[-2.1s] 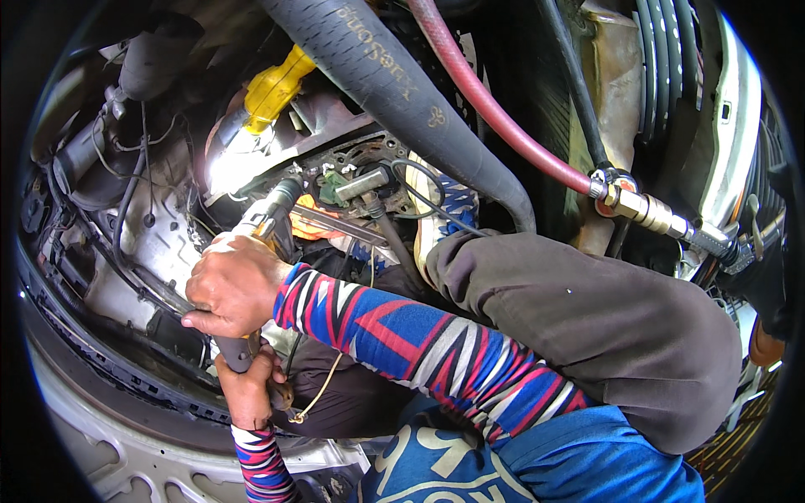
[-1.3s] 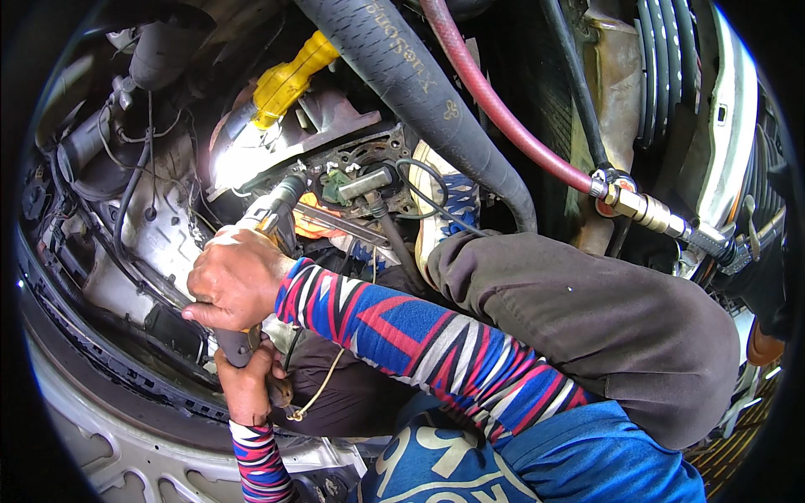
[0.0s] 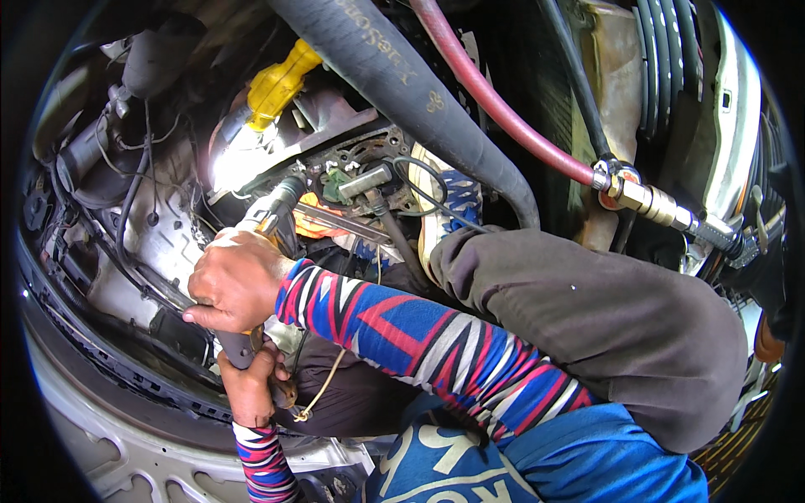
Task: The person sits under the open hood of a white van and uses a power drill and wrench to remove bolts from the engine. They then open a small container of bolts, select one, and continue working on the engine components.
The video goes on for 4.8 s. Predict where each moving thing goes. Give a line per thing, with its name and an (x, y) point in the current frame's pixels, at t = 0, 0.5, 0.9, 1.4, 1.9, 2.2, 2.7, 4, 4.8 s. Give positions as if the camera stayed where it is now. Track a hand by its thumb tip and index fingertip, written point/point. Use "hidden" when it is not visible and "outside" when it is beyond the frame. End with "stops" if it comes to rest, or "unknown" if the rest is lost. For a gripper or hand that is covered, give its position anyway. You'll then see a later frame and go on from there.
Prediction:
orange and grey power drill: (257, 226) (257, 226) (257, 226) (250, 260) (248, 262) (244, 309) (249, 313) (242, 292) (242, 290)
left hand: (271, 344)/(262, 336) (274, 345)/(264, 336) (272, 346)/(270, 340) (280, 345)/(280, 343) (279, 342)/(279, 341) (289, 339)/(287, 335) (292, 349)/(284, 333) (277, 330)/(276, 323) (285, 326)/(283, 326)
right hand: (193, 319)/(219, 298) (196, 320)/(221, 301) (198, 318)/(222, 298) (203, 315)/(217, 295) (200, 313)/(214, 293) (205, 307)/(211, 288) (212, 286)/(226, 275) (191, 260)/(205, 247) (198, 259)/(213, 249)

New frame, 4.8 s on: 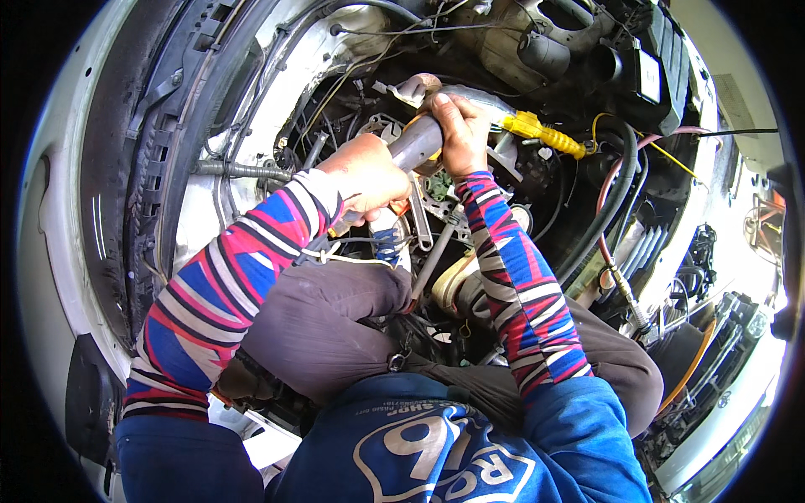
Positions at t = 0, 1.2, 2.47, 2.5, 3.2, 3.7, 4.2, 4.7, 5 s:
orange and grey power drill: (416, 142) (417, 145) (422, 155) (420, 155) (405, 150) (402, 141) (397, 136) stops
left hand: (401, 193)/(388, 193) (407, 196)/(391, 197) (429, 213)/(422, 214) (429, 213)/(423, 213) (404, 203)/(399, 190) (363, 195)/(366, 180) (367, 183)/(358, 165) (378, 175)/(369, 164) (364, 173)/(357, 169)
right hand: (435, 97)/(424, 107) (438, 97)/(426, 108) (423, 101)/(414, 117) (423, 101)/(414, 117) (424, 92)/(415, 100) (415, 92)/(405, 99) (415, 89)/(406, 104) (405, 93)/(400, 105) (411, 89)/(402, 107)

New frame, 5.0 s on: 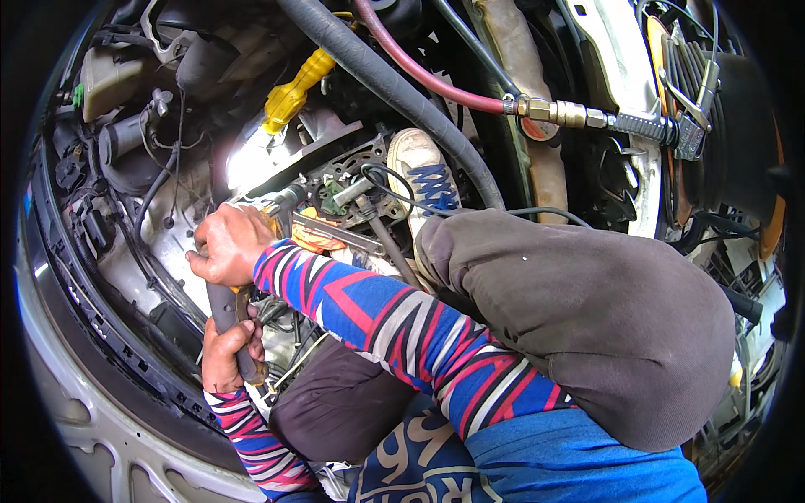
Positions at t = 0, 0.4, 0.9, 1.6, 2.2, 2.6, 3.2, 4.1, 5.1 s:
orange and grey power drill: (230, 274) (230, 274) (231, 274) (234, 267) (225, 298) (210, 316) (240, 300) (268, 244) (262, 257)
work lamp with yellow handle: (277, 111) (277, 111) (277, 111) (277, 111) (277, 111) (277, 111) (277, 111) (277, 111) (301, 158)
left hand: (246, 325)/(251, 312) (239, 328)/(246, 309) (235, 329)/(240, 311) (231, 333)/(235, 309) (217, 419)/(227, 383) (198, 380)/(220, 350) (240, 317)/(250, 302) (284, 252)/(270, 253) (301, 360)/(268, 331)
right hand: (195, 256)/(214, 254) (195, 256)/(212, 250) (195, 258)/(215, 255) (186, 257)/(206, 254) (180, 375)/(190, 355) (211, 395)/(205, 382) (287, 359)/(262, 337) (343, 153)/(336, 143) (330, 114)/(291, 107)

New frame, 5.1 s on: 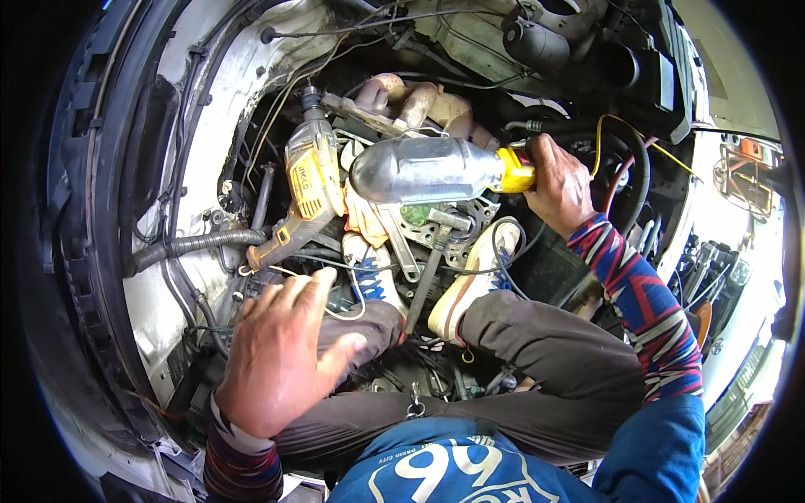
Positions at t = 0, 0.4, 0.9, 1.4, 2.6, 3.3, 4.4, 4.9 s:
work lamp with yellow handle: (484, 171) (481, 153) (476, 166) (482, 157) (463, 158) (483, 158) (468, 137) (453, 138)
left hand: (349, 339)/(320, 275) (364, 363)/(336, 289) (356, 365)/(333, 289) (358, 406)/(330, 312) (366, 345)/(339, 282) (335, 282)/(325, 269) (371, 195)/(354, 190) (384, 171)/(382, 168)
right hand: (528, 175)/(533, 149) (527, 164)/(525, 135) (519, 179)/(514, 149) (518, 171)/(519, 143) (502, 169)/(495, 142) (515, 176)/(521, 151) (497, 158)/(507, 138) (482, 161)/(495, 147)

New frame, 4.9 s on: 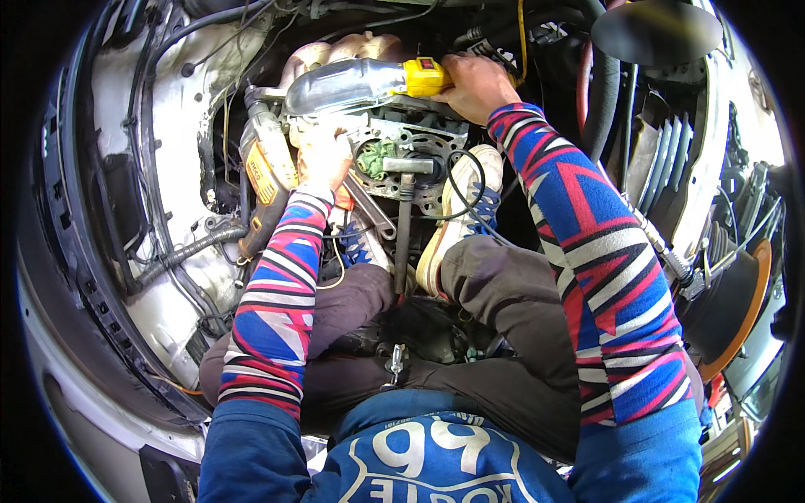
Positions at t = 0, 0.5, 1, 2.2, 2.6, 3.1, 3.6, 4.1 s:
work lamp with yellow handle: (395, 79) (386, 79) (387, 79) (403, 61) (401, 65) (398, 66) (396, 71) (400, 78)
adjustable wrench: (366, 204) (366, 204) (366, 204) (366, 204) (366, 204) (366, 204) (366, 204) (340, 172)
metal hammer: (406, 201) (406, 201) (406, 201) (341, 165) (334, 161) (322, 167) (348, 163) (427, 178)
left hand: (341, 135)/(340, 132) (346, 133)/(339, 128) (350, 135)/(343, 131) (353, 159)/(336, 158) (341, 151)/(330, 156) (346, 151)/(335, 159) (358, 162)/(342, 160) (362, 167)/(320, 157)

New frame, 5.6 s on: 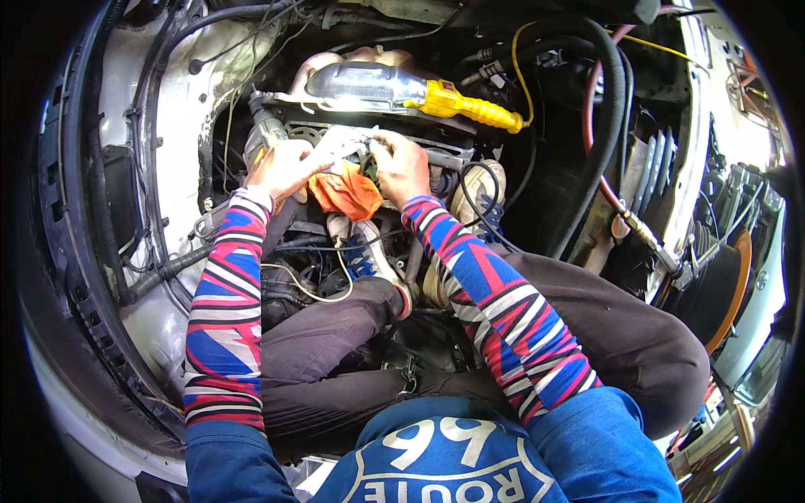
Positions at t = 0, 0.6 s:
left hand: (328, 162)/(311, 165) (343, 160)/(329, 173)

